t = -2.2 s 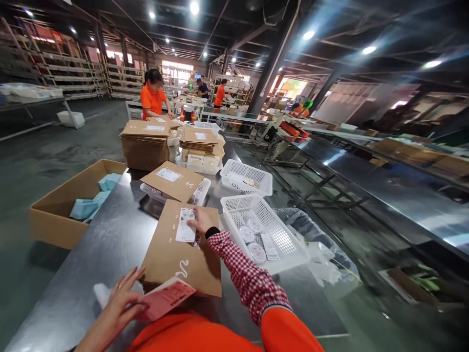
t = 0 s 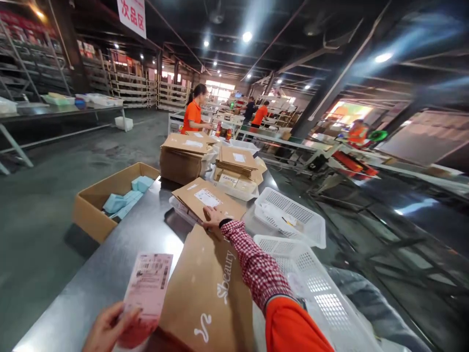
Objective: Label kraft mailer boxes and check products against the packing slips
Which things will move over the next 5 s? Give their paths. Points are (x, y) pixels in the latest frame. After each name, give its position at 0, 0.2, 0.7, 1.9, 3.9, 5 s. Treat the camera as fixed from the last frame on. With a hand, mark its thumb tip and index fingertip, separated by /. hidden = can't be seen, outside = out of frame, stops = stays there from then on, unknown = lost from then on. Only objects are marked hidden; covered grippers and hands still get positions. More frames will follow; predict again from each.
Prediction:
kraft mailer box: (207, 293) (207, 293) (207, 293) (207, 293) hidden (205, 206)
strip of shipping labels on backing paper: hidden (150, 306) (163, 337) outside hidden (91, 296)
right hand: (202, 227)/(202, 211) (189, 220)/(185, 218) (207, 272)/(202, 273) (206, 263)/(216, 243) unknown

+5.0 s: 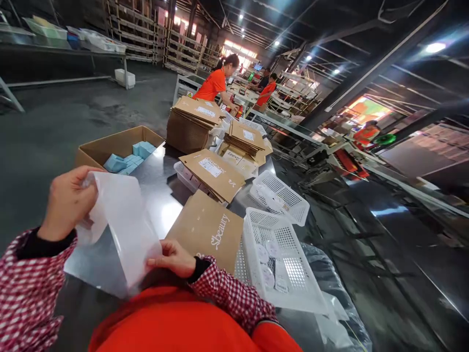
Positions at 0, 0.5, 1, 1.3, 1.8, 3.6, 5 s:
kraft mailer box: (205, 235) (205, 235) (205, 235) (205, 235) (205, 235) (221, 165) (215, 170)
strip of shipping labels on backing paper: (121, 220) (131, 258) (162, 274) (168, 269) hidden hidden (147, 234)
white shipping label: hidden (155, 261) (167, 266) (173, 257) (221, 223) (216, 156) (212, 162)
left hand: (96, 187)/(108, 177) (108, 219)/(109, 210) (169, 257)/(167, 240) (178, 257)/(178, 239) unknown
right hand: (149, 263)/(147, 262) (158, 258)/(161, 239) (177, 267)/(182, 258) (186, 263)/(184, 256) (226, 218)/(229, 216) (245, 156)/(252, 150) (214, 226)/(218, 232)

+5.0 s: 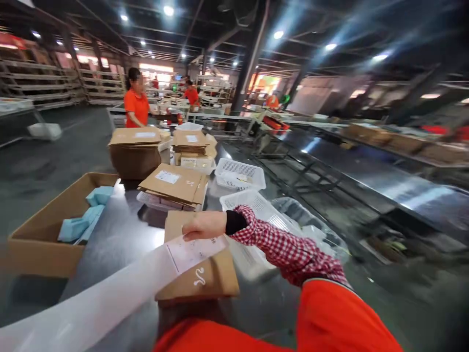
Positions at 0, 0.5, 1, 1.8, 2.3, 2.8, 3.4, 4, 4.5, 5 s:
strip of shipping labels on backing paper: (125, 291) (224, 269) (308, 265) (287, 252) (290, 247) (294, 240) (308, 240) stops
printed packing slip: (271, 239) (271, 239) (271, 239) (271, 239) (271, 239) (271, 239) (274, 242) (261, 238) (263, 239) (265, 239)
yellow utility knife: hidden (245, 182) (245, 182) (245, 182) (245, 182) (245, 182) (245, 182) (245, 182) (257, 182) (276, 182)
right hand: (184, 240)/(191, 243) (264, 252)/(277, 257) (379, 246)/(357, 245) (324, 232)/(323, 239) (268, 173)/(268, 176) (323, 233)/(289, 212) (320, 226)/(313, 224) (258, 180)/(256, 180) (245, 183)/(246, 184) (268, 182)/(263, 184)

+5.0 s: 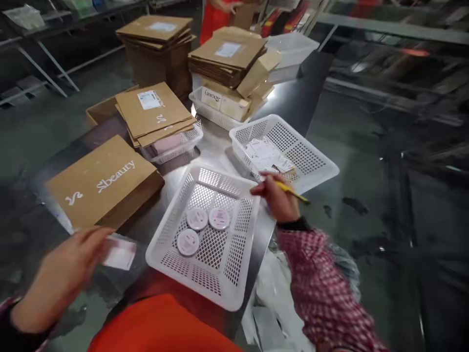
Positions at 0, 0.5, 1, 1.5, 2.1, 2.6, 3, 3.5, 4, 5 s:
printed packing slip: (157, 232) (138, 233) (105, 223) (115, 217) (102, 251) (124, 226) (130, 226) (133, 225) stops
yellow utility knife: (287, 189) (157, 276) (105, 266) (101, 267) (119, 251) (135, 248) (141, 248) (142, 246) (144, 246) (145, 250)
right hand: (263, 176)/(256, 174) (147, 249)/(156, 250) (97, 243)/(111, 244) (102, 249)/(104, 241) (104, 251)/(112, 241) (121, 235)/(140, 234) (127, 235)/(146, 233) (128, 234)/(147, 233) (132, 233)/(148, 233) (132, 235)/(148, 235)

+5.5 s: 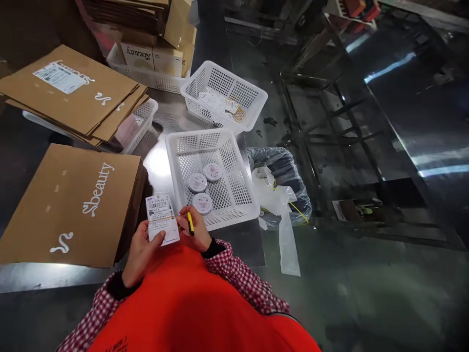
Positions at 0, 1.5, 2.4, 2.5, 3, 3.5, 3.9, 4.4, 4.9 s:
printed packing slip: (162, 219) (160, 220) (136, 214) (133, 212) (134, 204) (136, 205) (137, 206) stops
yellow utility knife: (190, 222) hidden (193, 227) (189, 231) (179, 254) (187, 249) stops
round pale pink tin: (202, 203) hidden (177, 216) (172, 219) (161, 231) (161, 232) (159, 239) stops
left hand: (166, 228)/(158, 220) (163, 230)/(156, 220) (144, 227)/(134, 217) (142, 226)/(131, 215) (143, 219)/(135, 209) (143, 219)/(135, 206) (145, 219)/(137, 206) (148, 218)/(139, 204) (148, 217)/(139, 204)

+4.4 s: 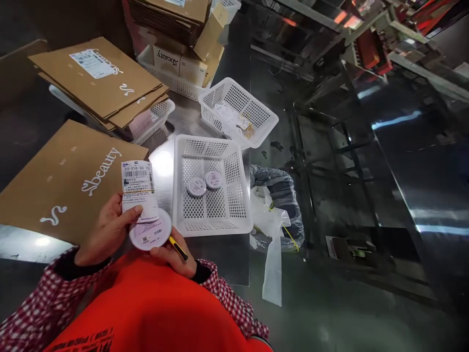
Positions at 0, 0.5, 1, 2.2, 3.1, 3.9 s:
printed packing slip: (139, 191) (140, 190) (134, 191) (120, 191) (123, 190) (125, 190)
yellow utility knife: (178, 248) (178, 246) (182, 254) (181, 258) (181, 256) (182, 252)
round pale pink tin: (150, 229) (151, 228) (149, 233) (142, 236) (144, 234) (147, 233)
left hand: (144, 205)/(138, 191) (145, 204)/(138, 191) (141, 206)/(134, 191) (126, 208)/(122, 184) (131, 208)/(126, 188) (128, 205)/(130, 187)
right hand: (151, 253)/(153, 224) (151, 252)/(154, 225) (149, 263)/(151, 224) (143, 276)/(147, 231) (144, 274)/(150, 231) (150, 260)/(150, 227)

